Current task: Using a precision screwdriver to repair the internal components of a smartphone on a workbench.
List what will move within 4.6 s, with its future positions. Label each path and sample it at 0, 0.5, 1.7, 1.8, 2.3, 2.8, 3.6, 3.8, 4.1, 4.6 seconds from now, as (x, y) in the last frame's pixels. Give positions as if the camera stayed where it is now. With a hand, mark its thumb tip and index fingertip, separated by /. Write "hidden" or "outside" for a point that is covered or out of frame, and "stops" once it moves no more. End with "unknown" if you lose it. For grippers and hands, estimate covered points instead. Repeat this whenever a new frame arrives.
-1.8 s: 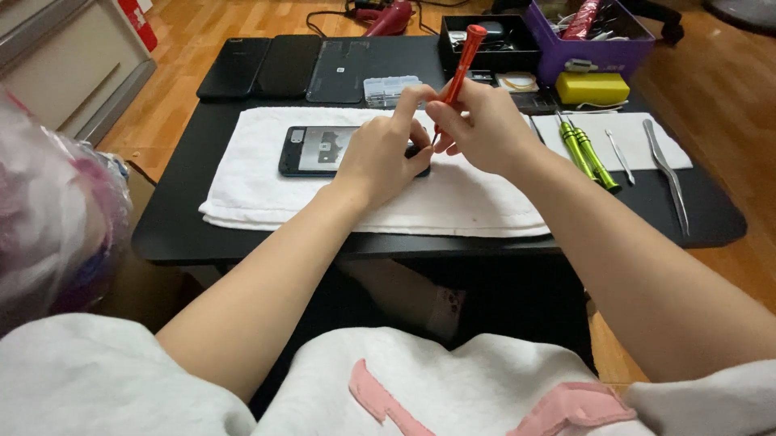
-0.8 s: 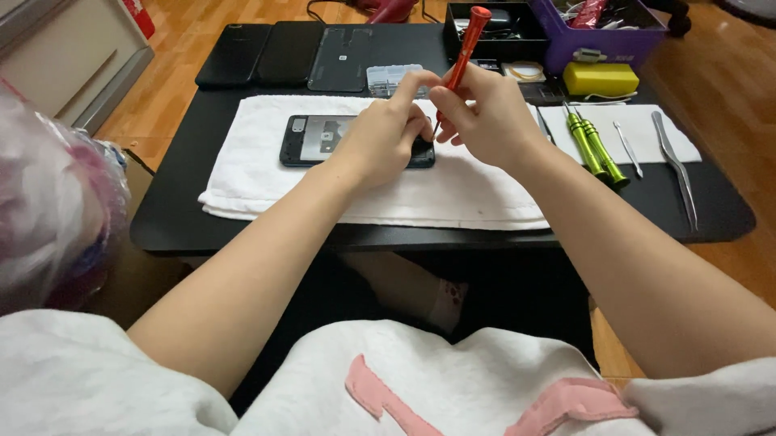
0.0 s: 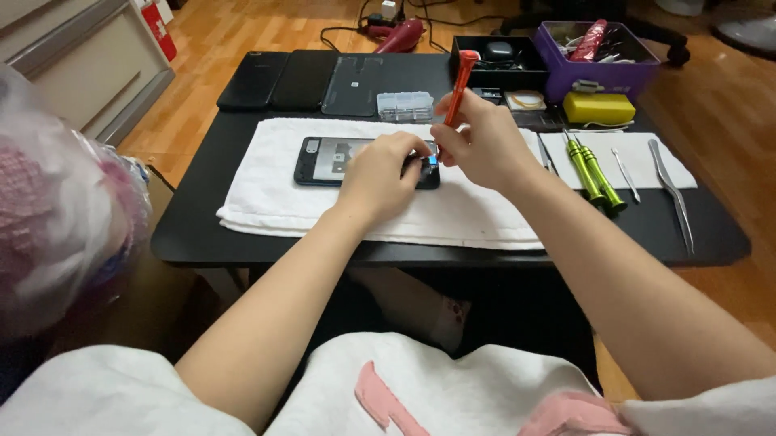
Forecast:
red precision screwdriver: (456, 103) (444, 98) (440, 105) (435, 107) (436, 108) (433, 111) (437, 110) (434, 110) (438, 109) (441, 109)
right hand: (438, 131)/(438, 110) (440, 122)/(446, 52) (439, 130)/(439, 59) (443, 133)/(432, 62) (442, 132)/(437, 51) (438, 141)/(433, 54) (425, 139)/(438, 51) (442, 137)/(435, 50) (429, 134)/(439, 51) (432, 136)/(443, 52)

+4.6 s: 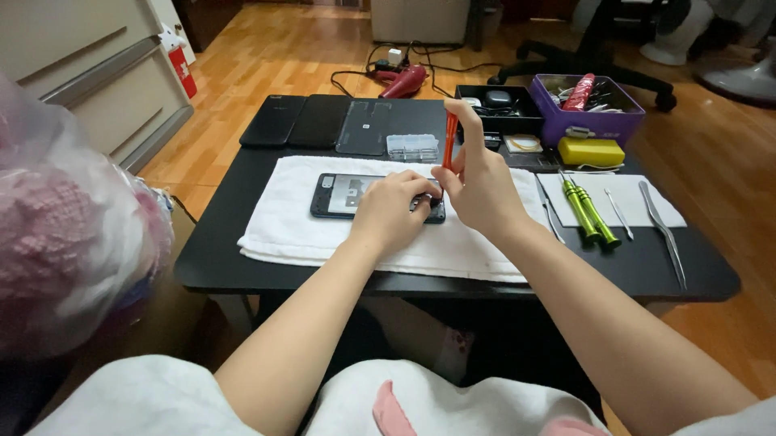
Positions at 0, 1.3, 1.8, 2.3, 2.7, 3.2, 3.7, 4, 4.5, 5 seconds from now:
red precision screwdriver: (449, 150) (451, 154) (450, 155) (441, 152) (455, 151) (483, 205) (478, 199) stops
left hand: (427, 203)/(435, 199) (430, 200)/(432, 200) (428, 201)/(437, 199) (425, 202)/(436, 200) (425, 201)/(436, 198) (381, 164)/(392, 158) (385, 157)/(395, 150) (382, 157)/(394, 154) (385, 151)/(387, 161) (384, 155)/(385, 157)
right hand: (439, 173)/(452, 101) (435, 183)/(457, 106) (437, 176)/(456, 104) (438, 172)/(436, 101) (439, 167)/(460, 95) (481, 211)/(467, 173) (476, 208)/(466, 174) (474, 207)/(467, 175) stops

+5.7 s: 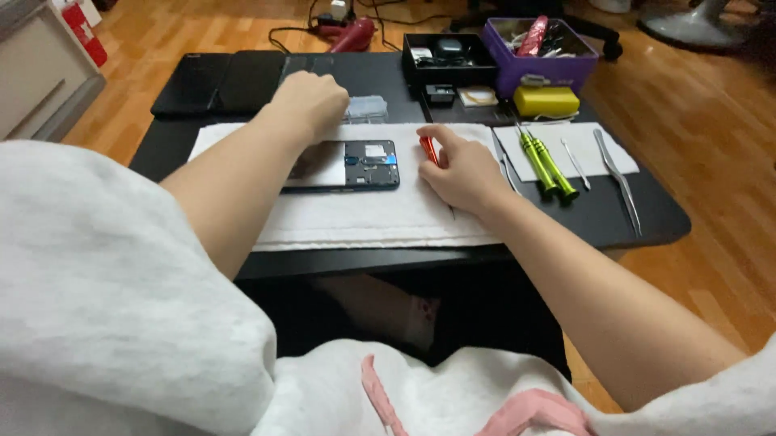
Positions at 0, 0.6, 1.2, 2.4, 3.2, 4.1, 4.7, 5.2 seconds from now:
red precision screwdriver: (433, 159) (432, 157) (432, 158) (432, 157) (455, 105) (440, 118) (413, 113) (408, 116)
left hand: (326, 107)/(326, 118) (326, 126)/(338, 122) (331, 127)/(335, 123) (321, 102)/(319, 99) (376, 170)/(367, 142) (377, 168)/(366, 132) (387, 178)/(391, 151) (370, 170)/(384, 144)
right hand: (425, 161)/(418, 137) (423, 157)/(418, 135) (421, 152)/(418, 136) (421, 152)/(416, 135) (436, 109)/(436, 120) (412, 121)/(410, 121) (393, 137)/(395, 135) (392, 144)/(390, 138)

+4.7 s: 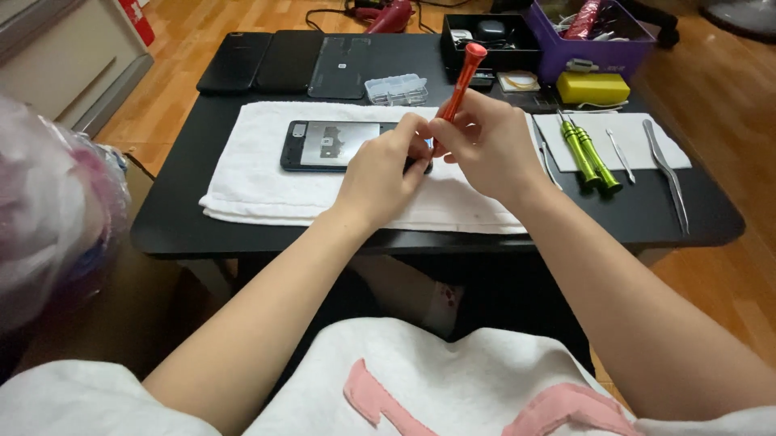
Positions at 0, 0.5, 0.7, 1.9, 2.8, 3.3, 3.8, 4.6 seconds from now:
red precision screwdriver: (453, 101) (448, 103) (451, 106) (435, 96) (430, 104) stops
left hand: (421, 166)/(428, 139) (405, 157)/(421, 132) (407, 158)/(420, 148) (424, 166)/(422, 162) stops
right hand: (431, 124)/(433, 122) (430, 132)/(428, 126) (430, 135)/(429, 128) (421, 119)/(442, 39) (410, 129)/(434, 44) (416, 129)/(438, 44) (416, 132)/(438, 41) (422, 131)/(437, 44)

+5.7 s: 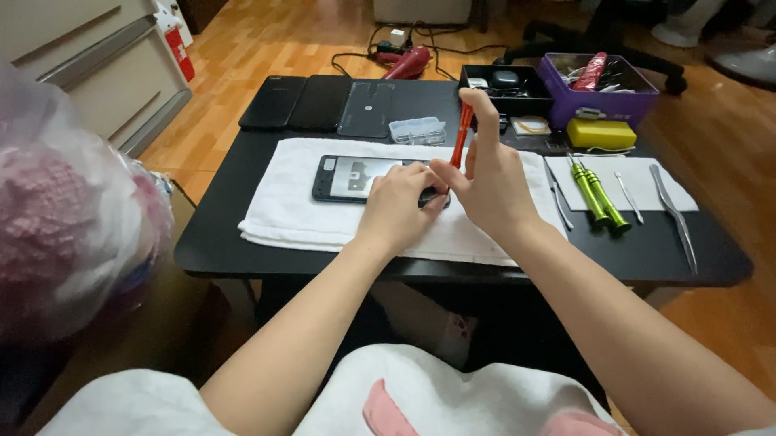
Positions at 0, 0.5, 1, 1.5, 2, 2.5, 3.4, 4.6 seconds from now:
red precision screwdriver: (460, 145) (451, 147) (458, 142) (453, 148) (445, 147) (460, 148) (502, 189) (498, 191)
left hand: (442, 202)/(441, 195) (443, 203)/(442, 198) (451, 192)/(447, 199) (444, 198)/(446, 197) (448, 202)/(443, 197) (450, 202)/(447, 198) (397, 143)/(404, 140) (398, 145)/(399, 138)
right hand: (440, 167)/(468, 93) (443, 167)/(450, 95) (449, 168)/(476, 80) (435, 172)/(454, 169) (434, 157)/(439, 154) (441, 167)/(456, 164) (481, 181)/(476, 174) (477, 187)/(473, 176)

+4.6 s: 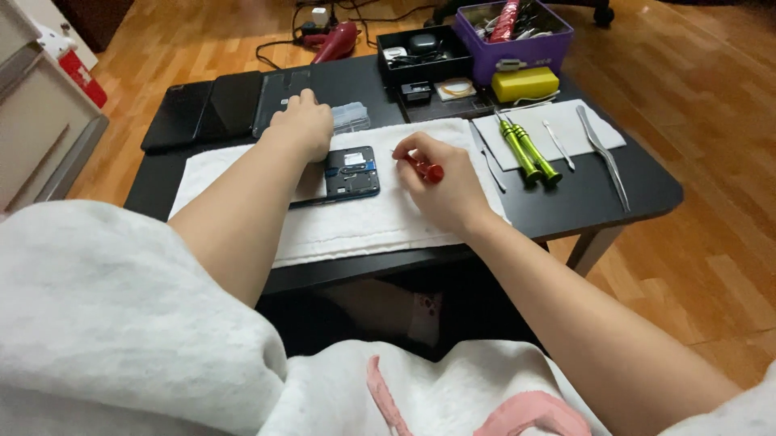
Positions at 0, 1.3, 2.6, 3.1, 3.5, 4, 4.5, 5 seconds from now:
red precision screwdriver: (422, 167) (415, 171) (410, 126) (398, 131) (397, 135) (408, 130) (412, 130) (414, 107)
left hand: (320, 137)/(321, 128) (316, 128)/(318, 125) (351, 169)/(340, 113) (352, 167)/(343, 110) (353, 168)/(346, 112) (345, 165)/(343, 135) (369, 168)/(366, 164) (349, 143)/(348, 140)
right hand: (400, 167)/(393, 157) (396, 171)/(392, 158) (391, 121)/(386, 130) (375, 135)/(376, 137) (375, 139)/(374, 137) (388, 129)/(386, 134) (390, 130)/(391, 130) (407, 93)/(393, 113)

